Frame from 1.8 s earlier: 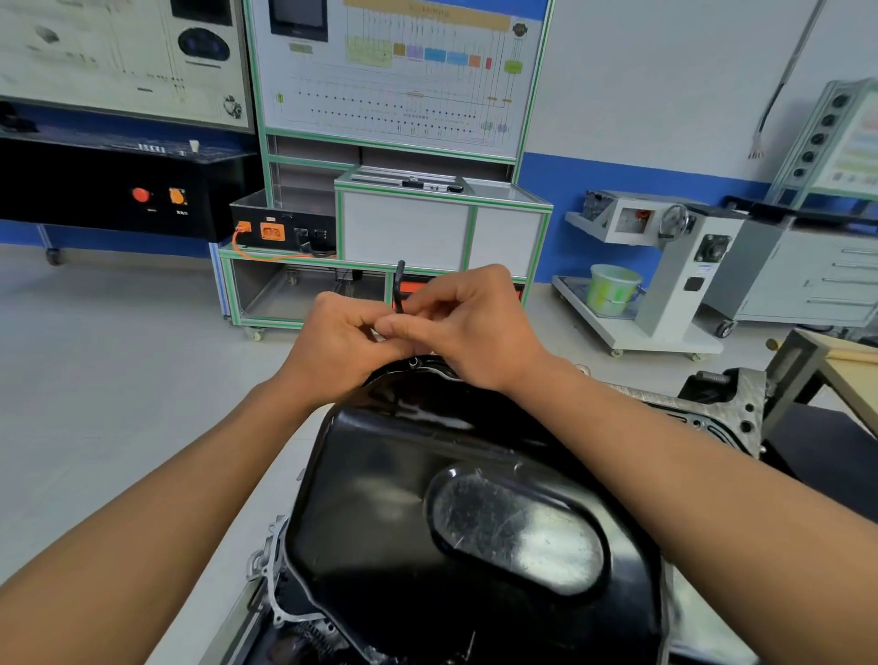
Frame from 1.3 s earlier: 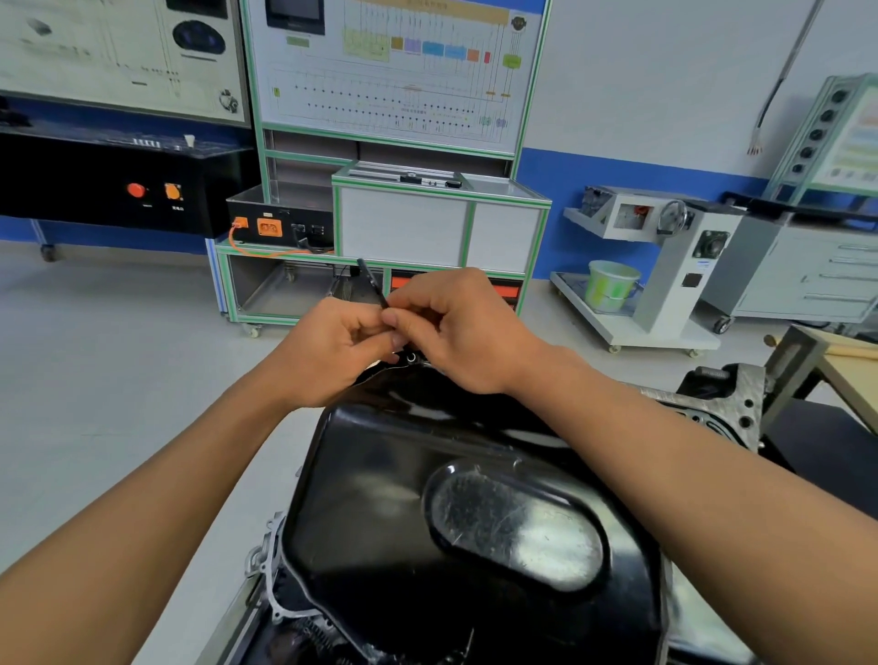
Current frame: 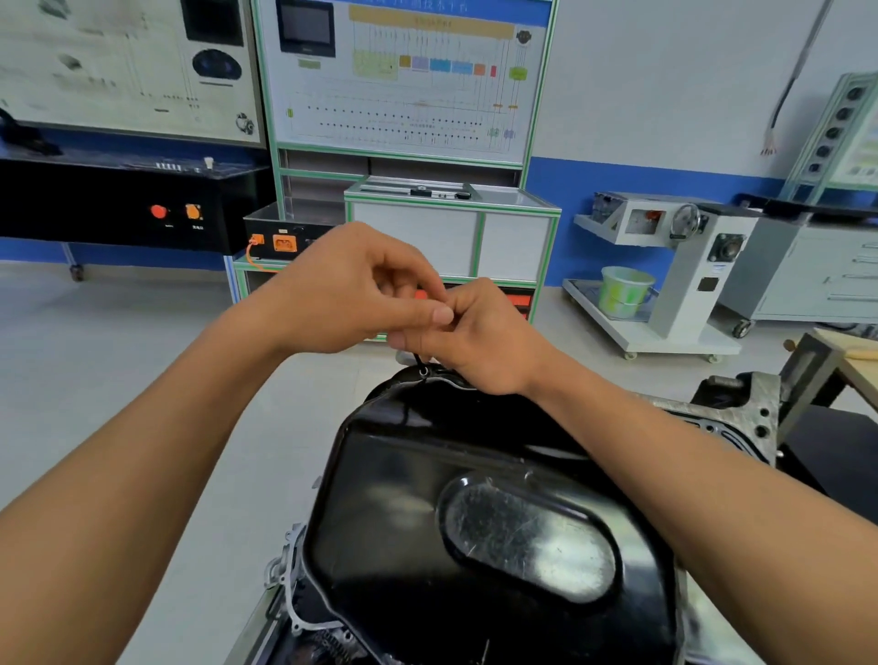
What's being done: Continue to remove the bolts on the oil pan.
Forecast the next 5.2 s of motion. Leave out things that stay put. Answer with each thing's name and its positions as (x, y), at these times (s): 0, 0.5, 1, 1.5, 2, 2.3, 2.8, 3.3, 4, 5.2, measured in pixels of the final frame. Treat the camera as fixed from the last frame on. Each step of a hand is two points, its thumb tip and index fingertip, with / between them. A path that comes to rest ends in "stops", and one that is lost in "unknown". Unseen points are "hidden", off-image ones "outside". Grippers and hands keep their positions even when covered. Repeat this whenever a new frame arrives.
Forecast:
black L-shaped hex key: (416, 350) (403, 329) (417, 348) (415, 322) (412, 321) (418, 324) (408, 321) (412, 340) (414, 323) (426, 320)
left hand: (455, 316)/(448, 307) (389, 310)/(421, 289) (449, 334)/(459, 309) (396, 290)/(431, 269) (425, 255)/(441, 256) (401, 297)/(435, 263) (406, 262)/(429, 243) (456, 286)/(446, 294) (385, 274)/(433, 276) (419, 366)/(426, 366)
right hand: (391, 342)/(420, 361) (397, 346)/(399, 347) (403, 331)/(423, 360) (403, 322)/(417, 354) (397, 327)/(393, 351) (403, 326)/(430, 362) (396, 331)/(417, 365) (394, 326)/(394, 353) (413, 336)/(432, 366) (410, 331)/(427, 360)

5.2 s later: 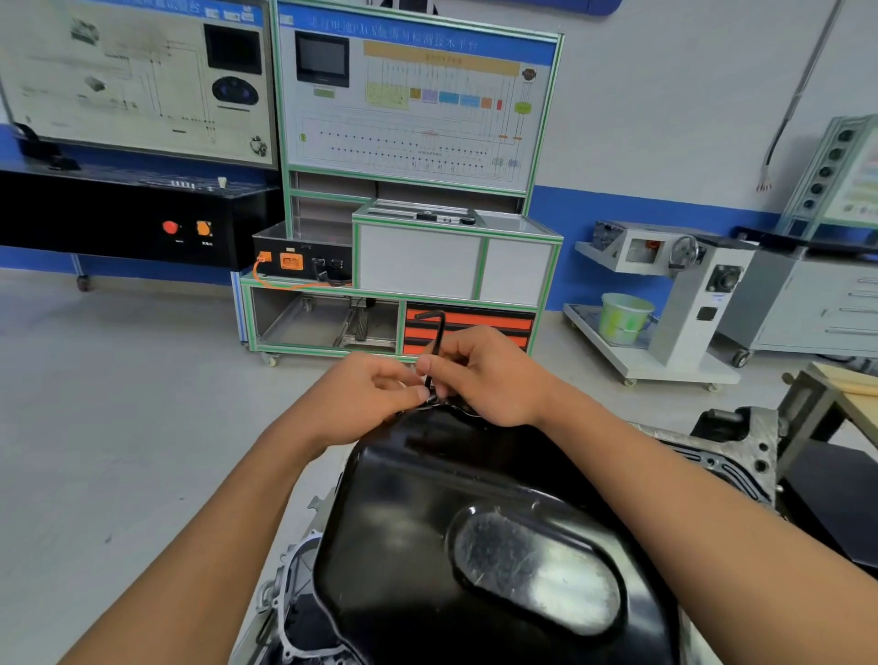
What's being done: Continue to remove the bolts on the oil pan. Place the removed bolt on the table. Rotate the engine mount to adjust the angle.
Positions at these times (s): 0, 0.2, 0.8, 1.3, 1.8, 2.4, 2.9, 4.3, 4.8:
black L-shaped hex key: (436, 348) (441, 347) (564, 301) outside outside outside hidden hidden hidden
small steel bolt: (432, 398) (443, 390) (482, 362) outside outside hidden hidden outside hidden
left hand: (428, 392)/(434, 392) (426, 397)/(412, 412) (472, 369)/(477, 349) outside outside outside outside outside (721, 651)/(639, 518)
right hand: (420, 358)/(437, 386) (424, 355)/(426, 381) (543, 286)/(548, 343) outside outside outside outside outside outside

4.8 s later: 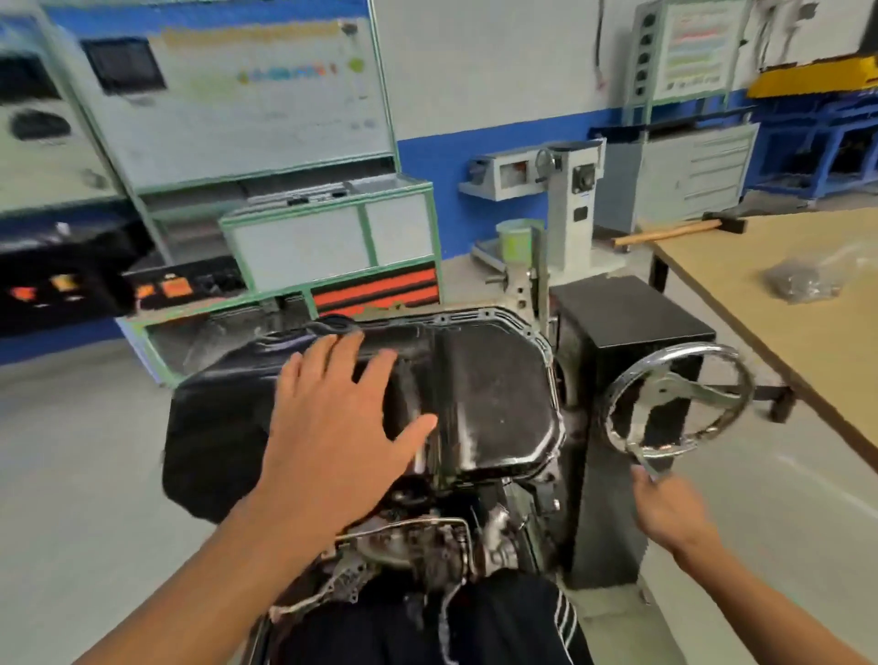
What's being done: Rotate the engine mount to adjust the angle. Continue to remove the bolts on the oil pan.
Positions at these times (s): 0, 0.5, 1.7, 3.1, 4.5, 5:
engine with black oil pan: (377, 439) (369, 434) (370, 412) (371, 388) (383, 387) (383, 387)
left hand: (434, 414)/(392, 360) (434, 448)/(382, 361) (420, 306)/(396, 282) (410, 258)/(395, 261) outside outside
right hand: (633, 466)/(638, 501) (629, 395)/(628, 428) (624, 430)/(621, 462) (698, 466)/(710, 491) outside outside

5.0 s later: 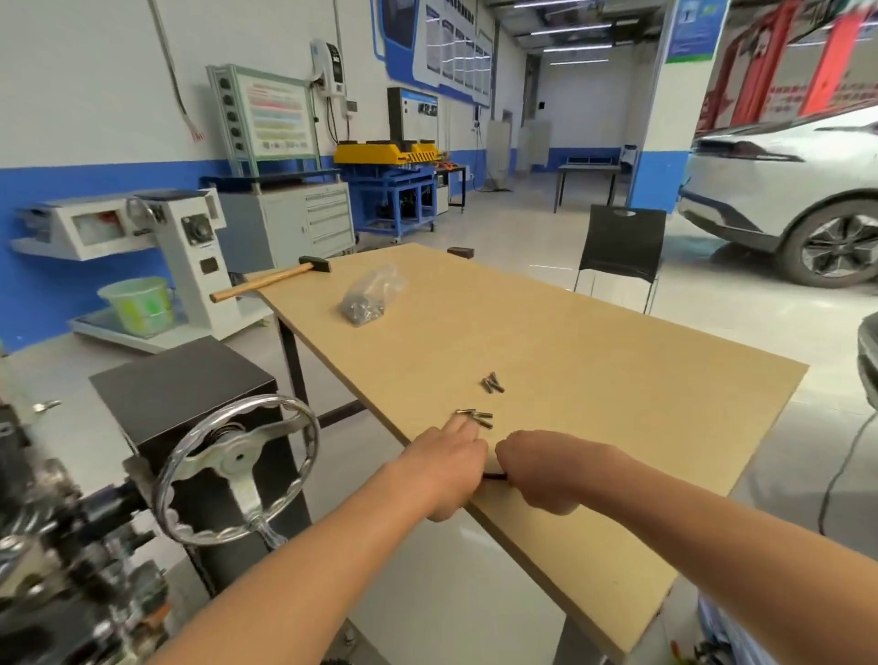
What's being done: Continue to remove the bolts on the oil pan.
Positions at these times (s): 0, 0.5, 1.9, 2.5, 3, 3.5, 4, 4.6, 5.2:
black L-shaped hex key: (494, 476) hidden outside outside outside outside outside outside outside
left hand: (449, 469)/(471, 457) (176, 464)/(173, 461) outside outside outside outside outside/(17, 443) (2, 490)/outside outside
right hand: (530, 474)/(519, 475) (211, 495)/(189, 513) outside/(3, 528) outside/(2, 527) outside outside/(8, 544) outside outside outside

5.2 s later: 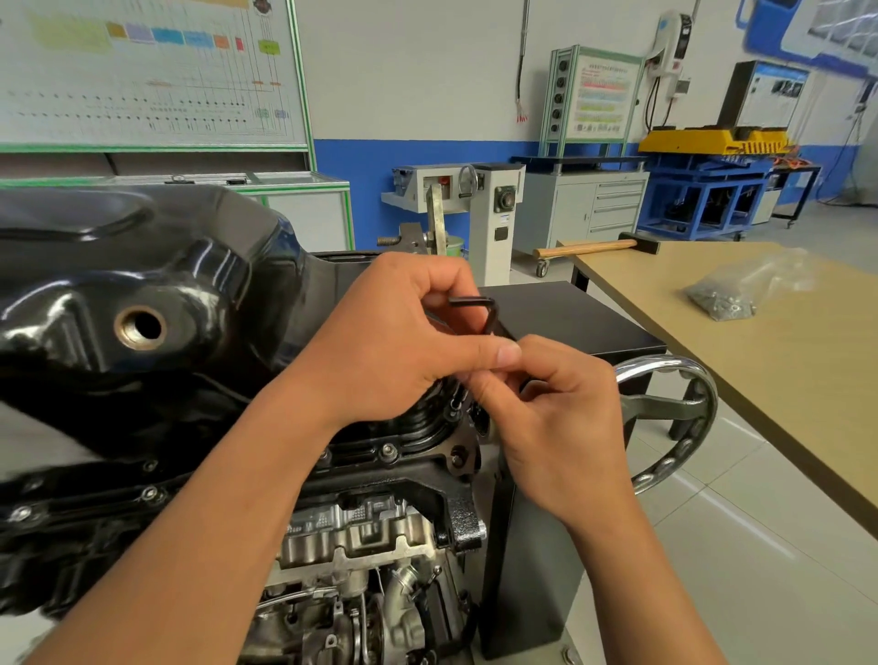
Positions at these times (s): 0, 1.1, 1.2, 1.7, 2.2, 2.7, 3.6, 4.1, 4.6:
left hand: (513, 352)/(478, 335) (515, 340)/(486, 335) (514, 339)/(490, 330) (509, 356)/(507, 333) (512, 353)/(492, 340) (503, 346)/(496, 326) (503, 334)/(480, 316) (523, 333)/(494, 333) (510, 352)/(495, 341)
right hand: (464, 363)/(480, 393) (456, 357)/(466, 381) (461, 357)/(466, 382) (462, 364)/(477, 395) (460, 363)/(467, 385) (451, 377)/(462, 390) (444, 419)/(452, 393) (440, 409)/(460, 421) (442, 410)/(462, 421)

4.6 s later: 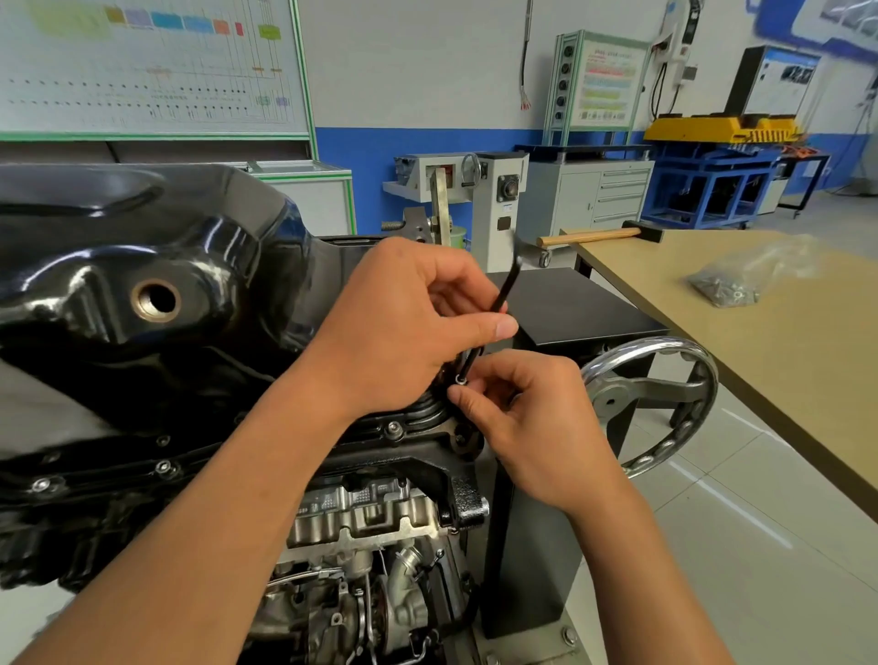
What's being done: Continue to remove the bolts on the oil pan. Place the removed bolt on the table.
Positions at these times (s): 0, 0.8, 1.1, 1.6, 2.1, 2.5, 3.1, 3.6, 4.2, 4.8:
black L-shaped hex key: (495, 307) (482, 304) (478, 304) (723, 260) outside outside (447, 309) (408, 343) (406, 359) (418, 372)
small steel bolt: (460, 384) (455, 386) (458, 375) outside outside outside hidden hidden hidden hidden
left hand: (513, 330)/(499, 319) (509, 330)/(508, 320) (524, 320)/(488, 322) (713, 212)/(739, 234) outside outside (471, 282)/(471, 323) (438, 333)/(441, 400) (433, 356)/(444, 387) (413, 380)/(434, 362)
right hand: (447, 388)/(466, 397) (445, 395)/(458, 394) (449, 384)/(463, 395) (860, 361)/(817, 369) outside outside (444, 362)/(440, 369) (408, 396)/(401, 395) (401, 403)/(398, 423) (403, 402)/(400, 415)

